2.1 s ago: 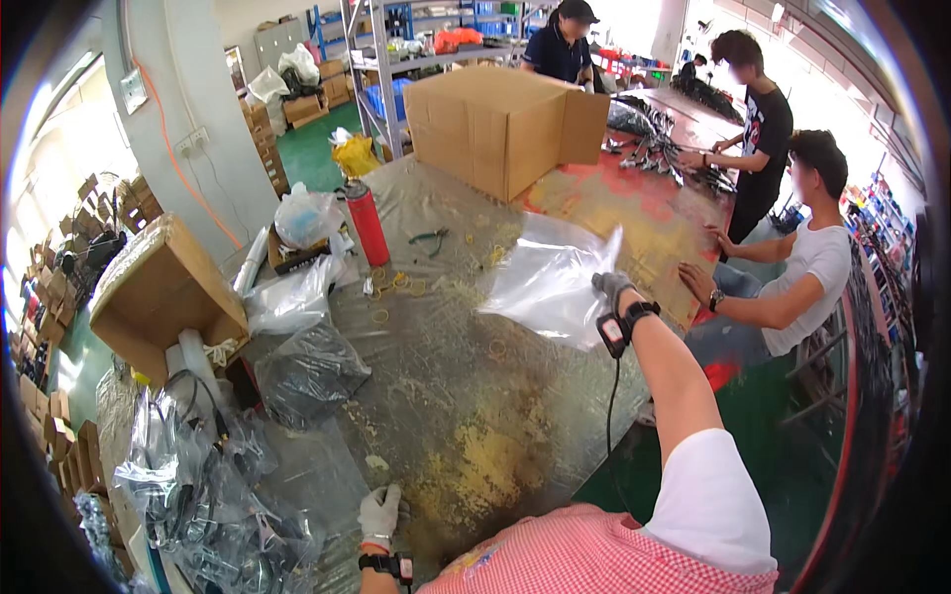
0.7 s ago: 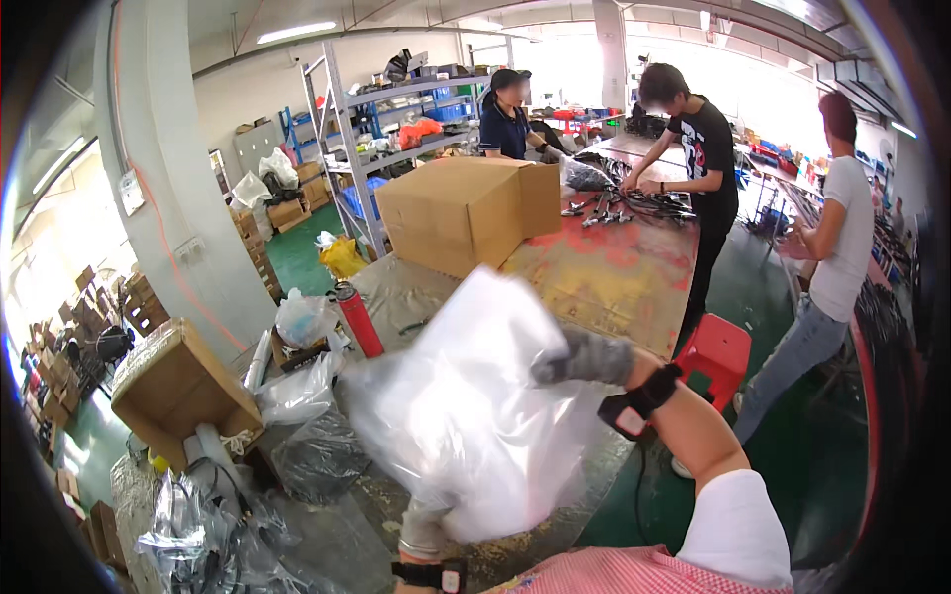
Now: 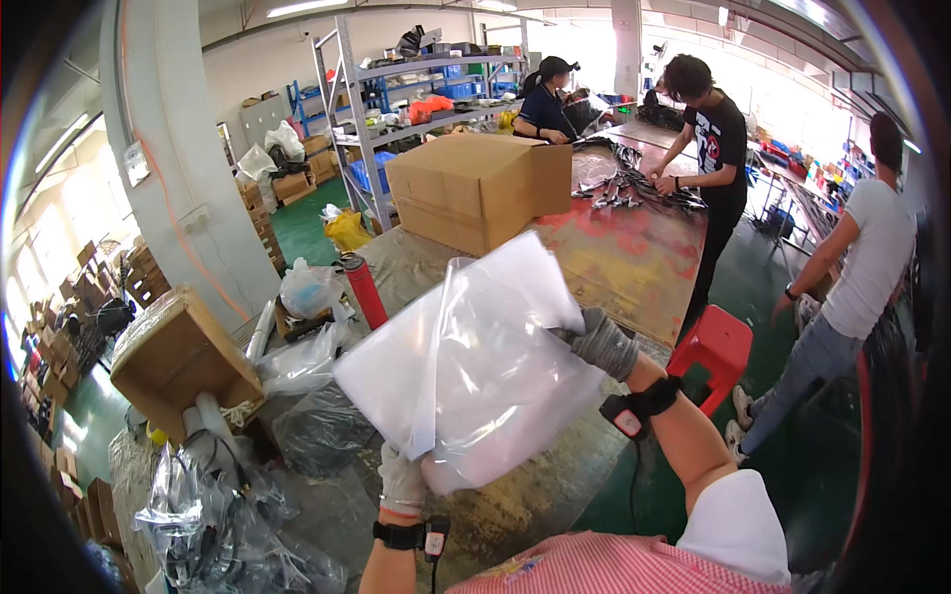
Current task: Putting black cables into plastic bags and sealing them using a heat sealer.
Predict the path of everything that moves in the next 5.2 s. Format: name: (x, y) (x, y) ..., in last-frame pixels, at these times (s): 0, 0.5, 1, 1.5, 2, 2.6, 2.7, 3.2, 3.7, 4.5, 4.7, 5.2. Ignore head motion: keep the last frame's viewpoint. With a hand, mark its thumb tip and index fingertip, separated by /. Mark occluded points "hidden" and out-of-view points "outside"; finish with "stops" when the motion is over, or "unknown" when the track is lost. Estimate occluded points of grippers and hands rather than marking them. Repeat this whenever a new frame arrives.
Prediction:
stack of clear plastic bags: (468, 364) (468, 380) (503, 459) (508, 465) (495, 464) (501, 463) (503, 451) (434, 449) (395, 439) (306, 363) stops
left hand: (423, 435)/(417, 432) (410, 444)/(408, 434) (428, 485)/(434, 487) (443, 473)/(425, 477) (491, 474)/(482, 452) (469, 508)/(450, 484) (477, 510)/(458, 486) (368, 448)/(350, 427) (326, 421)/(325, 425) (306, 374)/(297, 366) (326, 386)/(315, 375) (474, 489)/(463, 465)
right hand: (548, 337)/(552, 333) (533, 339)/(539, 340) (535, 433)/(551, 431) (542, 449)/(555, 442) (536, 440)/(549, 437) (534, 433)/(545, 428) (531, 411)/(540, 403) (411, 394)/(408, 392) (375, 368)/(380, 359) (373, 375)/(364, 366) (465, 401)/(456, 387) (530, 424)/(522, 406)

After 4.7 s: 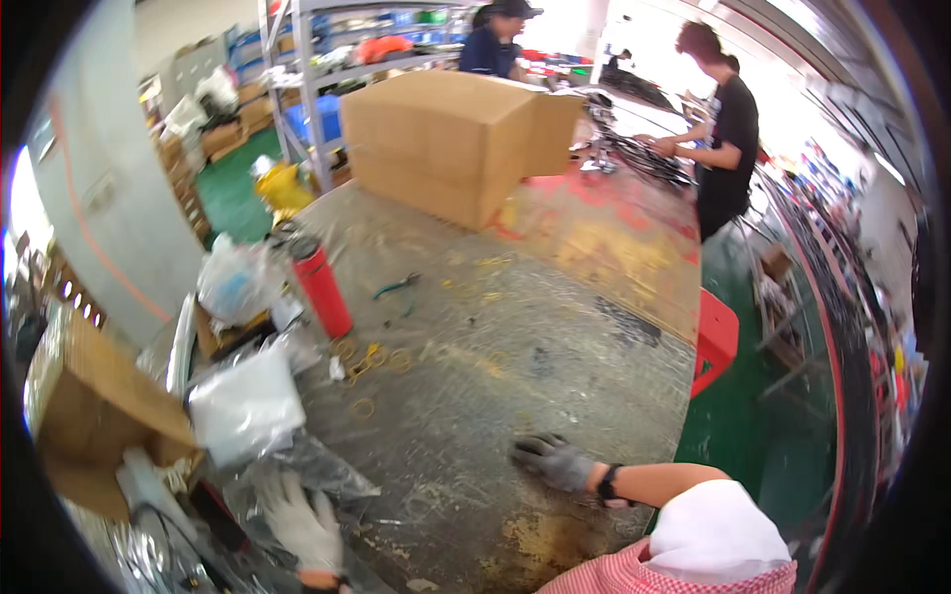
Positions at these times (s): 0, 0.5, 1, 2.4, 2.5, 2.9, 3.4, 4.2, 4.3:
left hand: (321, 499)/(295, 481) (558, 580)/(544, 560) outside unknown
right hand: (525, 472)/(509, 454) (609, 488)/(598, 469) (623, 501)/(613, 482) unknown

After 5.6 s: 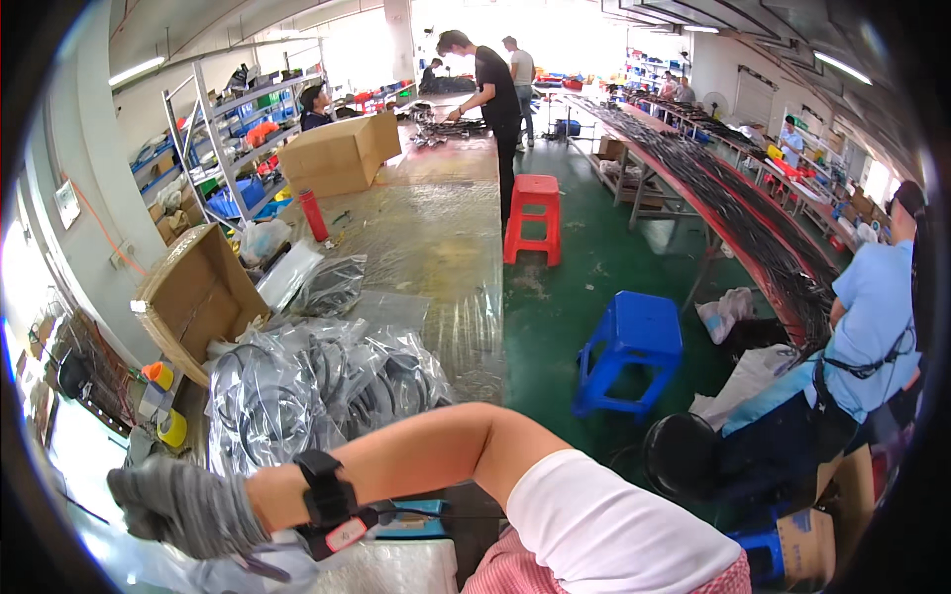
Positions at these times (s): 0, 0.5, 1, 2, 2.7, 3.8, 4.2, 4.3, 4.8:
coiled black cable in clear bag: (223, 561) outside outside outside outside outside stops
left hand: (197, 497)/(203, 496) outside outside outside outside outside outside outside outside
right hand: (121, 496)/(142, 504) outside/(331, 590) outside outside outside (419, 591)/(421, 587) (426, 568)/(418, 580) (435, 574)/(421, 584) (412, 561)/(409, 548)

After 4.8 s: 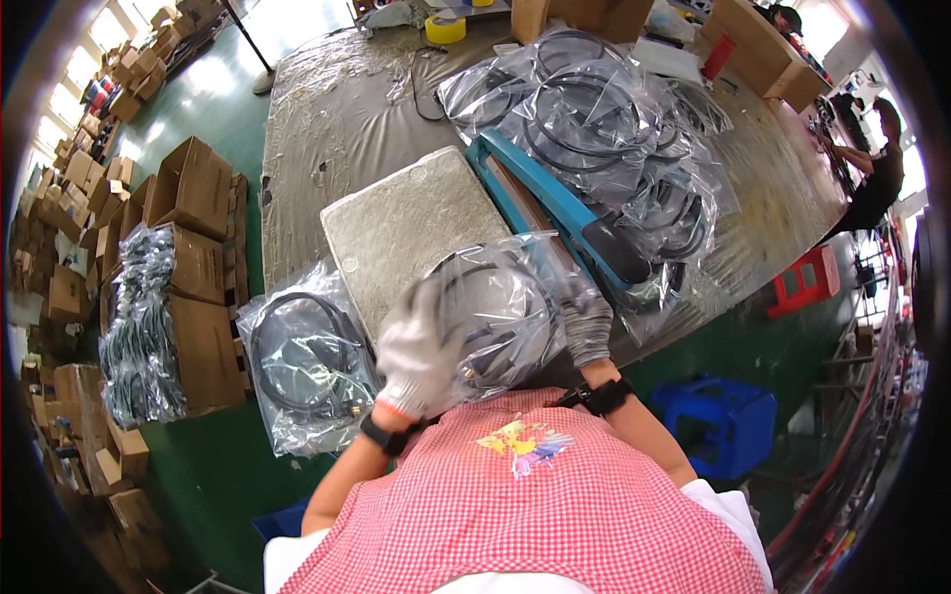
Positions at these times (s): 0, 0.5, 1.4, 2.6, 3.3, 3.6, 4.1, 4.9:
coiled black cable in clear bag: (483, 319) (502, 313) (475, 261) (466, 258) (469, 265) (464, 254) (460, 263) (417, 400)
teal heat sealer: (547, 212) (547, 212) (547, 212) (509, 204) (522, 207) (518, 194) (543, 222) (543, 222)
left hand: (455, 322)/(427, 281) (506, 251)/(490, 223) (454, 178)/(436, 201) (455, 177)/(431, 195) (460, 182)/(435, 196) (465, 171)/(435, 189) (458, 196)/(437, 208) (332, 436)/(347, 426)
right hand: (558, 293)/(568, 282) (613, 311)/(619, 305) (549, 186)/(551, 183) (551, 260)/(547, 222) (557, 256)/(556, 225) (556, 245)/(557, 217) (607, 245)/(608, 230) (433, 361)/(422, 349)

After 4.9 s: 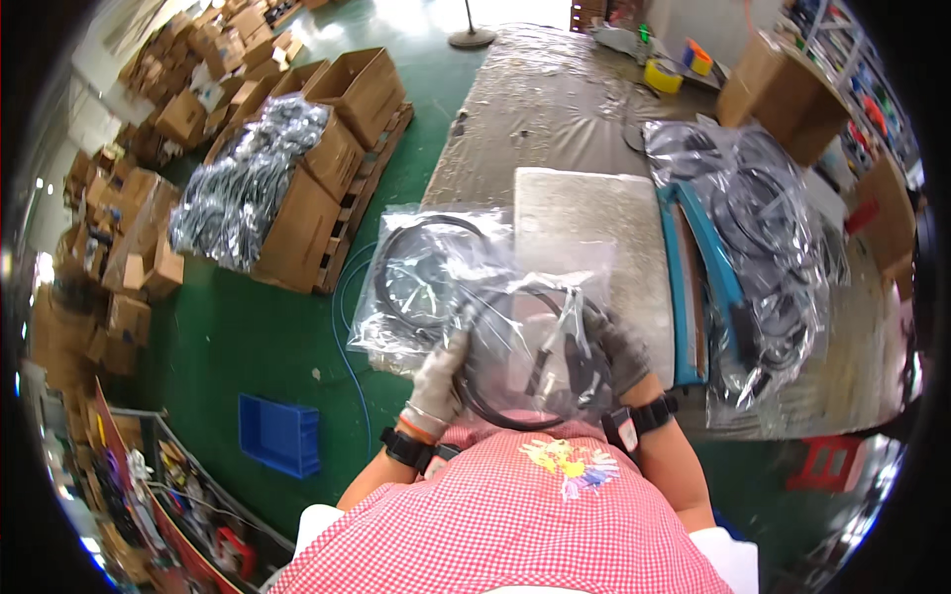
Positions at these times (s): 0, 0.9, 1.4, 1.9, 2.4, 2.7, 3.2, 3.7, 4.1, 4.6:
coiled black cable in clear bag: (532, 349) (399, 248) (430, 269) (423, 259) (439, 268) stops
coiled black cable in clear bag: (761, 205) (761, 205) (761, 205) (761, 205) (761, 205) (748, 208) (780, 231) (798, 194) (622, 242) (600, 231)
left hand: (458, 330)/(472, 331) (365, 207)/(378, 204) (382, 246)/(376, 214) (441, 287)/(450, 244) (503, 268)/(501, 227) (573, 267)/(572, 239) (652, 290)/(654, 274) (680, 175)/(666, 125) (589, 187)/(597, 189) (557, 161)/(577, 193)
right hand: (590, 313)/(576, 304) (378, 227)/(388, 162) (453, 264)/(486, 277) (461, 283)/(478, 286) (799, 234)/(796, 238) (794, 205)/(801, 211) (793, 212)/(796, 208) (840, 199)/(854, 188) (668, 231)/(689, 206) (681, 266)/(686, 249)

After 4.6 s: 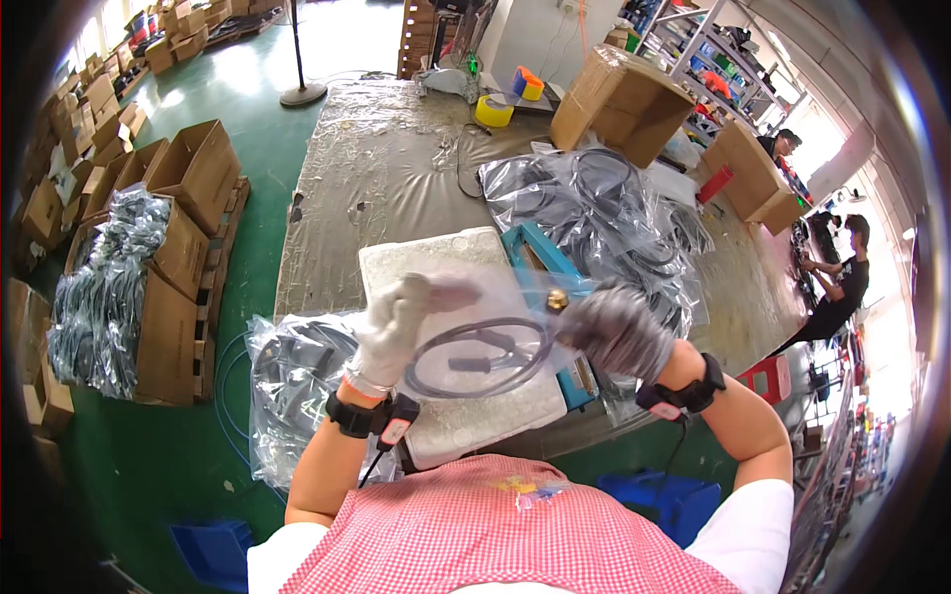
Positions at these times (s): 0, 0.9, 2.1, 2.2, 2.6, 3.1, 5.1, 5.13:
coiled black cable in clear bag: (478, 345) (477, 330) (509, 288) (514, 295) (497, 300) (529, 315) stops
teal heat sealer: (547, 282) (547, 282) (571, 242) (576, 246) (568, 261) (584, 263) (597, 316) (602, 313)
left hand: (418, 285)/(442, 303) (453, 256)/(457, 272) (533, 223)/(515, 239) (531, 226)/(514, 239) (515, 244)/(503, 245) (682, 312)/(685, 277) (754, 311)/(759, 255) (749, 305)/(756, 249)
right hand: (565, 347)/(566, 329) (554, 332)/(567, 354) (577, 325)/(582, 296) (578, 323)/(583, 295) (568, 333)/(573, 304) (575, 334)/(578, 313) (584, 340)/(586, 321) (587, 339)/(589, 317)

